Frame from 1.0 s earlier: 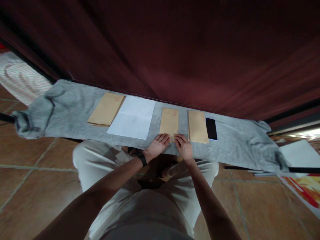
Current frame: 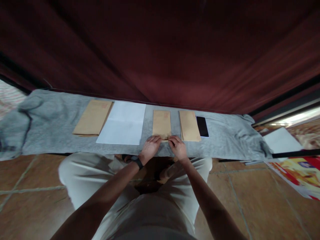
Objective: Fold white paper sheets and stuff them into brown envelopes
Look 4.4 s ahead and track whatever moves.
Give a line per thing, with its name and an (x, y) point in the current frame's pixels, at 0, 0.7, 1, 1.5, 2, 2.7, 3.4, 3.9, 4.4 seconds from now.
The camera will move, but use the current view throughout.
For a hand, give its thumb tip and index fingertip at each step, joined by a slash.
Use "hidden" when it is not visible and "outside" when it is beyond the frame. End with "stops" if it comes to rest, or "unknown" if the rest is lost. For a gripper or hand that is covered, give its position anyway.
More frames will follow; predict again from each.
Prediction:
left hand: (159, 143)/(162, 142) (162, 151)/(163, 143) (161, 151)/(163, 143) (161, 152)/(160, 143) (161, 151)/(164, 141) (160, 150)/(162, 141) (162, 151)/(162, 141) (161, 151)/(162, 141) (157, 148)/(156, 140)
right hand: (170, 141)/(168, 140) (169, 142)/(167, 140) (161, 148)/(160, 141) (165, 149)/(165, 141) (161, 148)/(162, 140) (162, 148)/(162, 140) (167, 149)/(168, 141) stops

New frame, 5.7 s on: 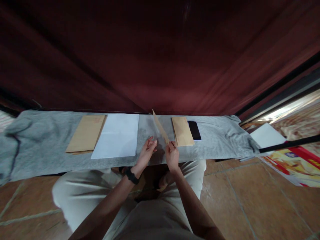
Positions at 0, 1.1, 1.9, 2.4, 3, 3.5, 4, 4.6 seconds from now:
brown envelope: (161, 129) (157, 134) stops
left hand: (157, 142)/(154, 138) (150, 147)/(151, 141) (165, 140)/(165, 133) (165, 132)/(165, 125) (163, 138)/(166, 132) (162, 133)/(165, 129) (158, 137)/(158, 132) (154, 160)/(153, 149)
right hand: (168, 145)/(164, 144) (160, 154)/(158, 148) (158, 156)/(156, 149) (158, 156)/(156, 147) (158, 156)/(156, 148) (158, 156)/(156, 148) (158, 156)/(156, 148) (162, 156)/(162, 148)

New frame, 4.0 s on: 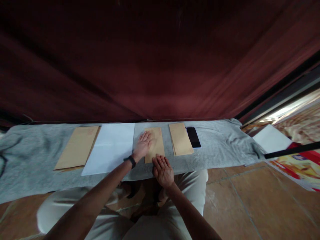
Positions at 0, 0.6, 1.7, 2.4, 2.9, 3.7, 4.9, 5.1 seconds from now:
left hand: (155, 147)/(155, 141) (151, 173)/(150, 161) (152, 174)/(152, 163) (149, 167)/(152, 161) (152, 159)/(154, 154) (155, 159)/(155, 162) (152, 174)/(148, 161) (154, 173)/(154, 162)
right hand: (155, 168)/(153, 159) (160, 168)/(159, 159) (158, 169)/(158, 160) (164, 165)/(164, 156) (162, 156)/(161, 150) (160, 158)/(161, 157) (158, 169)/(158, 160) (159, 169)/(160, 160)

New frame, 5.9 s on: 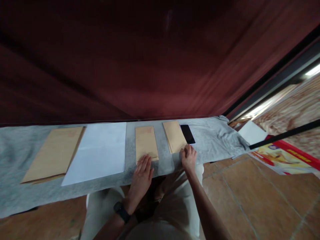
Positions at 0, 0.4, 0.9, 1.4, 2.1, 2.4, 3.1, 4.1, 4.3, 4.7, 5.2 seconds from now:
left hand: (153, 168)/(153, 158) (170, 146)/(171, 144) (169, 146)/(169, 145) (169, 146)/(169, 143) (147, 174)/(148, 162) (149, 175)/(146, 162) (150, 175)/(151, 162) (150, 178)/(148, 162) (149, 178)/(147, 162) (148, 177)/(146, 162) (143, 174)/(140, 163)
right hand: (183, 150)/(187, 144) (185, 151)/(187, 146) (183, 153)/(184, 146) (183, 154)/(184, 147) (150, 173)/(147, 162) (153, 171)/(153, 160) (151, 171)/(151, 160) (154, 169)/(155, 158) (156, 169)/(157, 158) (149, 172)/(150, 161) (154, 169)/(155, 159)

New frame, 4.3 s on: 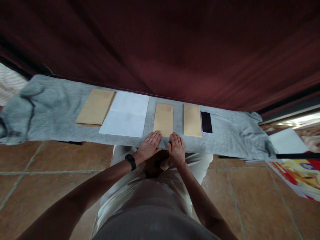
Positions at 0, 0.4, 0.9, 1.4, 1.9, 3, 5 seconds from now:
left hand: (160, 149)/(161, 136) (160, 148)/(160, 136) (157, 144)/(155, 134) (155, 134)/(154, 128) (155, 133)/(154, 130) (170, 136)/(168, 134) (164, 129)/(162, 123)
right hand: (168, 144)/(171, 135) (162, 144)/(164, 135) (167, 143)/(169, 135) (166, 143)/(169, 135) (167, 143)/(169, 135) (171, 136)/(172, 138) (165, 143)/(165, 132)

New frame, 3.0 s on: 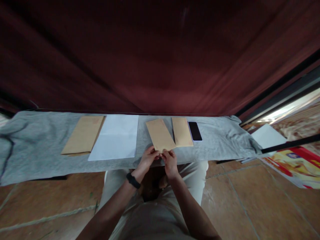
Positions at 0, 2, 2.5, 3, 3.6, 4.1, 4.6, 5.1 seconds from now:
brown envelope: (160, 135) (159, 137) (160, 136) (158, 140) (158, 141) (159, 139) (155, 136) (154, 137)
left hand: (162, 151)/(160, 149) (156, 145)/(153, 139) (166, 147)/(169, 139) (164, 147)/(167, 140) (159, 136)/(160, 130) (158, 143)/(158, 135) (154, 151)/(146, 141) (154, 151)/(147, 143)
right hand: (164, 150)/(165, 152) (159, 159)/(157, 148) (167, 149)/(163, 150) (165, 152)/(165, 157) (165, 152)/(163, 157) (166, 150)/(165, 155) (161, 152)/(159, 156) (163, 159)/(162, 149)

